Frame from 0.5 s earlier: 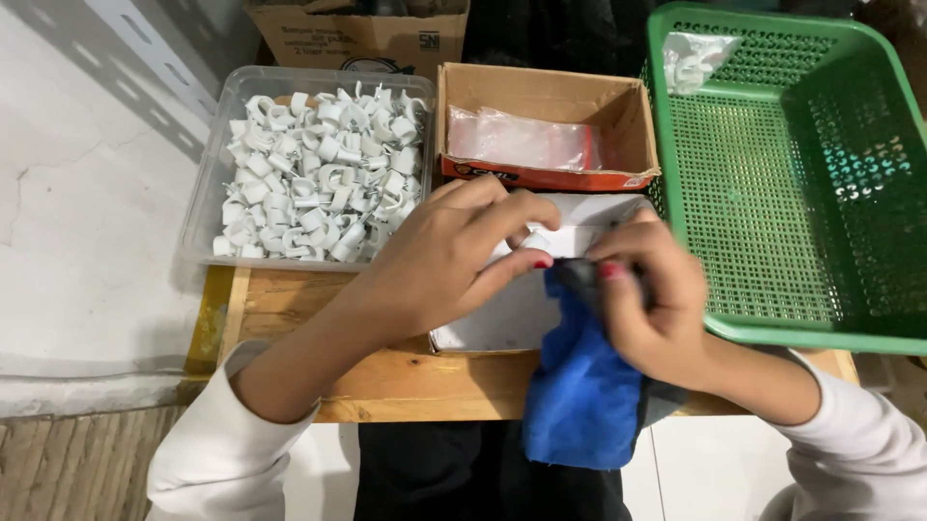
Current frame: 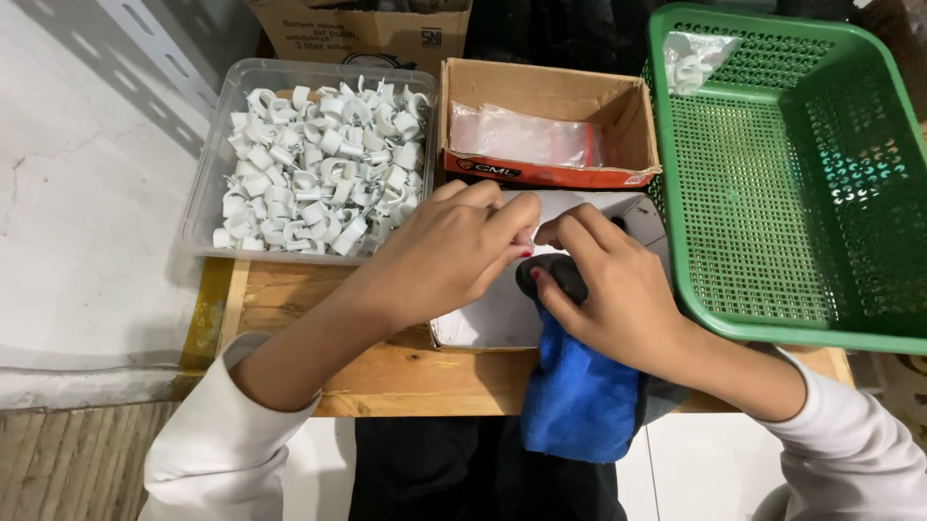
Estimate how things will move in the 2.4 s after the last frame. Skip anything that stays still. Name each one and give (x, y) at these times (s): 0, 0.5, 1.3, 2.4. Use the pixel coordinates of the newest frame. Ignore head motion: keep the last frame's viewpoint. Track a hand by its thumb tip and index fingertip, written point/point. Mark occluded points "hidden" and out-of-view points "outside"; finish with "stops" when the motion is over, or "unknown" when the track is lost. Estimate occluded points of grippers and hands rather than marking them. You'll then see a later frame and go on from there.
left hand: (522, 248)/(513, 240) (517, 259)/(508, 257) (498, 193)/(501, 200) (457, 183)/(498, 205)
right hand: (542, 272)/(551, 249) (529, 273)/(531, 257) (496, 266)/(505, 274) (490, 246)/(485, 262)

